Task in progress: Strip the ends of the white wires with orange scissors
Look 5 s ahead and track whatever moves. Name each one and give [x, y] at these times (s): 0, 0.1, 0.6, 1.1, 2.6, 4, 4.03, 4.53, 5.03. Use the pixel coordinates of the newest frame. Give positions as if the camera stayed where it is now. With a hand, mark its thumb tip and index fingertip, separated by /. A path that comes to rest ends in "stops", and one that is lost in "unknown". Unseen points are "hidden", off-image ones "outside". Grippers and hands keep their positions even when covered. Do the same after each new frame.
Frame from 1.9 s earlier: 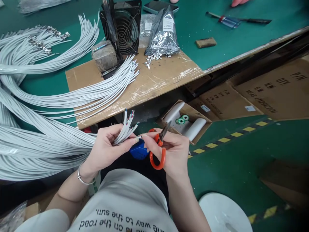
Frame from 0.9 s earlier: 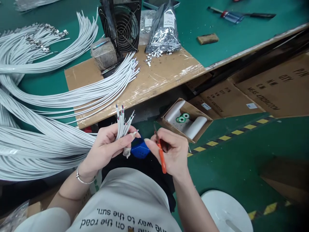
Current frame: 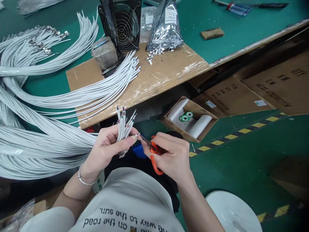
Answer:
orange-handled scissors: [154, 150] [153, 150] [152, 148] [147, 145] [151, 149] [153, 148] [153, 148] [176, 140] [184, 142]
left hand: [139, 137]/[139, 138] [139, 137]/[139, 138] [139, 136]/[139, 138] [138, 135]/[139, 136] [137, 135]/[134, 134] [140, 136]/[137, 137] [140, 136]/[137, 137] [139, 139]/[137, 140] [138, 129]/[139, 138]
right hand: [146, 141]/[162, 158] [146, 141]/[163, 158] [148, 137]/[159, 155] [146, 133]/[151, 149] [148, 140]/[161, 157] [150, 139]/[163, 157] [151, 139]/[163, 157] [173, 126]/[175, 148] [169, 130]/[179, 150]

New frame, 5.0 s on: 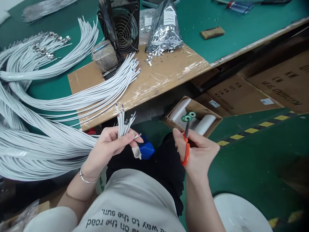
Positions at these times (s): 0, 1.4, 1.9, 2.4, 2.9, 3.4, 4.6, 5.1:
orange-handled scissors: [186, 143] [151, 150] [152, 148] [173, 143] [196, 137] [193, 138] [157, 135] [155, 137]
bundle of white wires: [124, 126] [125, 126] [126, 126] [123, 130] [123, 125] [123, 126] [127, 132] [122, 131]
left hand: [138, 131]/[140, 140] [140, 136]/[135, 137] [141, 136]/[137, 137] [139, 139]/[136, 142] [135, 132]/[136, 138] [136, 133]/[136, 142] [136, 143]/[140, 146] [137, 139]/[131, 144]
right hand: [170, 131]/[181, 151] [150, 142]/[161, 159] [151, 138]/[160, 157] unknown

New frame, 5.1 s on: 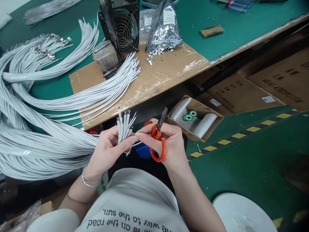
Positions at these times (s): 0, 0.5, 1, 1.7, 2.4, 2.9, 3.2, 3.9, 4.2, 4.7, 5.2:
orange-handled scissors: [157, 134] [172, 138] [158, 152] [163, 151] [184, 140] [188, 140] [159, 146] [160, 143] [188, 130] [156, 151] [156, 151]
bundle of white wires: [124, 128] [120, 130] [122, 131] [123, 131] [124, 127] [126, 125] [126, 130] [128, 133] [121, 132] stops
left hand: [138, 136]/[133, 141] [138, 135]/[140, 139] [140, 138]/[139, 141] [141, 137]/[140, 143] [137, 135]/[139, 138] [135, 131]/[137, 130] [142, 141]/[134, 141] [142, 142]/[135, 145] [139, 140]/[136, 145] [138, 137]/[137, 139] [139, 139]/[138, 141]
right hand: [133, 135]/[138, 138] [151, 129]/[164, 145] [141, 148]/[170, 157] [146, 142]/[177, 156] [159, 130]/[174, 149] [165, 131]/[167, 139] [143, 140]/[142, 139] [140, 138]/[141, 142] [160, 122]/[163, 137] [139, 147]/[162, 155] [145, 146]/[170, 158]

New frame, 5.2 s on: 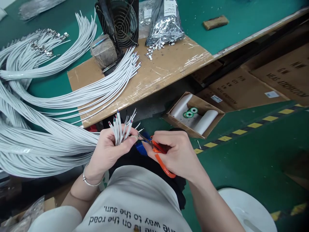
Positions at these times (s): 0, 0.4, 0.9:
orange-handled scissors: [156, 148] [165, 145] [165, 136]
bundle of white wires: [121, 130] [120, 127] [118, 123]
left hand: [139, 136]/[137, 138] [137, 131]/[138, 138] [133, 128]/[130, 148]
right hand: [145, 143]/[170, 154] [145, 133]/[172, 152] [146, 128]/[150, 141]

